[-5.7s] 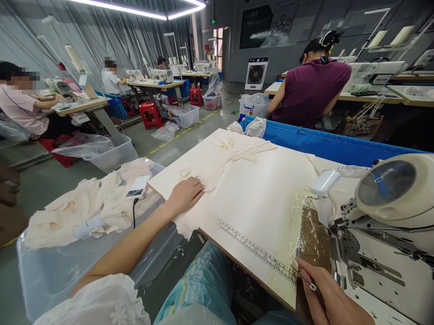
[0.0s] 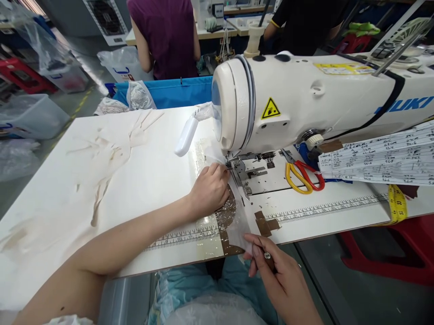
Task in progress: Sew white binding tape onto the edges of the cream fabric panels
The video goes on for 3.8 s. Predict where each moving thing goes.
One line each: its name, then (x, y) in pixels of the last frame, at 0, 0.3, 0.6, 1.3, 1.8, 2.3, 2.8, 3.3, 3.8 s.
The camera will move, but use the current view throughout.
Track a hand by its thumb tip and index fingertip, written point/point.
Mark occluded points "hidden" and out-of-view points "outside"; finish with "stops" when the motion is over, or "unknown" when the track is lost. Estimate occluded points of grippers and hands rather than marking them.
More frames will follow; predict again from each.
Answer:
wooden-handled awl: (267, 257) (274, 256) (272, 246) (253, 254) (237, 261) (253, 194) (244, 188) stops
sheer cream fabric panel: (241, 208) (240, 208) (239, 205) (249, 206) (229, 193) (232, 189) (229, 185) stops
left hand: (226, 185)/(229, 175) (229, 193)/(232, 180) (231, 197)/(234, 183) (227, 182)/(229, 181) (226, 174)/(226, 176) (224, 173)/(225, 176) (227, 173)/(227, 175) (230, 173)/(226, 173) (229, 171)/(223, 176)
right hand: (254, 251)/(241, 239) (259, 249)/(247, 242) (258, 239)/(246, 233) unknown

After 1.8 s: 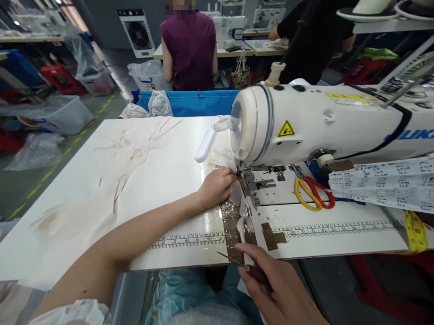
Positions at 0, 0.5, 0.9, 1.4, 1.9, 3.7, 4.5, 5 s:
wooden-handled awl: (244, 266) (262, 203) (253, 197) (252, 195) (253, 195) hidden (273, 236) (263, 219)
sheer cream fabric panel: (238, 200) (241, 197) (238, 193) (238, 194) (239, 193) (253, 236) (247, 229) (243, 230)
left hand: (236, 182)/(235, 184) (235, 181)/(235, 184) (237, 181)/(237, 183) (240, 181)/(237, 181) (240, 180)/(233, 183) (233, 195)/(242, 187) (231, 188)/(241, 186) (231, 189)/(240, 186)
right hand: (248, 269)/(234, 247) (266, 213)/(261, 201) (255, 207)/(249, 198) stops

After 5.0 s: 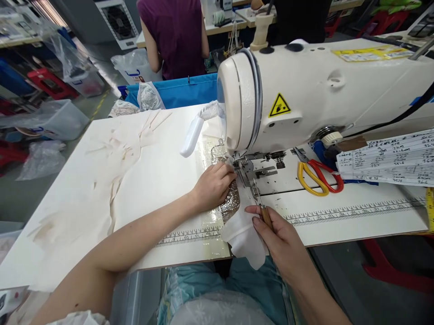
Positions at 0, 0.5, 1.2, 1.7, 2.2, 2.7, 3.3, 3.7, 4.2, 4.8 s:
wooden-handled awl: (264, 211) (261, 205) (249, 206) (260, 208) (251, 193) (248, 191) (247, 190) (248, 190) (247, 191) (266, 237)
sheer cream fabric panel: (243, 224) (242, 222) (238, 220) (238, 208) (235, 200) (234, 200) (234, 200) (233, 199) (232, 200) (244, 225)
left hand: (228, 181)/(238, 178) (229, 185)/(238, 179) (239, 186)/(235, 179) (232, 170)/(232, 175) (233, 169)/(233, 174) (234, 170)/(234, 174) (236, 171)/(233, 173) (231, 169)/(230, 173) (233, 172)/(236, 176) (236, 193)/(243, 181)
right hand: (253, 216)/(245, 210) (250, 208)/(243, 203) (241, 209)/(232, 200) (255, 213)/(253, 202) (253, 199)/(247, 187) (251, 196)/(246, 186) (252, 196)/(247, 187) (252, 196)/(247, 186) (251, 196)/(248, 186) (275, 250)/(263, 235)

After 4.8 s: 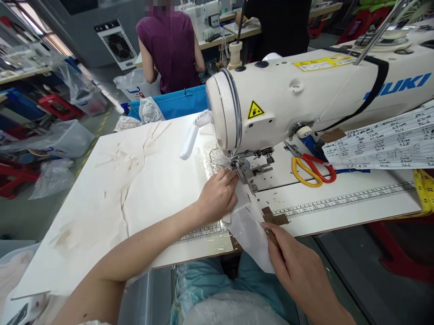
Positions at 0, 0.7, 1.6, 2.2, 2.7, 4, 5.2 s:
wooden-handled awl: (264, 227) (260, 219) (253, 209) (246, 197) (255, 209) (282, 212) (240, 187)
sheer cream fabric panel: (244, 218) (245, 216) (245, 202) (234, 193) (233, 187) (218, 167) (217, 161)
left hand: (235, 190)/(240, 179) (235, 191)/(240, 176) (239, 201)/(244, 185) (229, 188)/(234, 174) (239, 194)/(239, 180) (241, 199)/(240, 181) (231, 186)/(234, 173)
right hand: (273, 238)/(262, 226) (268, 226)/(258, 213) (261, 213)/(251, 204) (251, 203)/(244, 198) (257, 213)/(250, 206) (276, 214)/(275, 199) (240, 199)/(235, 188)

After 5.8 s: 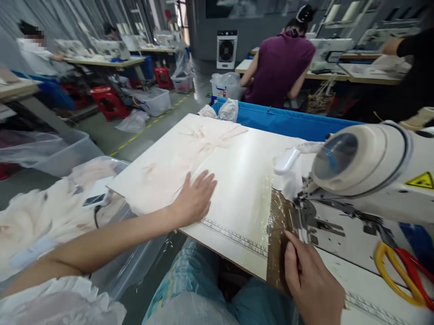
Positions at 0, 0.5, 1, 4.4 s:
wooden-handled awl: (296, 238) (290, 231) hidden hidden
sheer cream fabric panel: (170, 181) (153, 177) (174, 186) (302, 268)
left hand: (208, 201)/(216, 183) (159, 185)/(163, 171) (190, 207)/(194, 205) (292, 230)/(295, 215)
right hand: (285, 247)/(284, 233) (284, 245)/(283, 229) (248, 229)/(244, 215) unknown

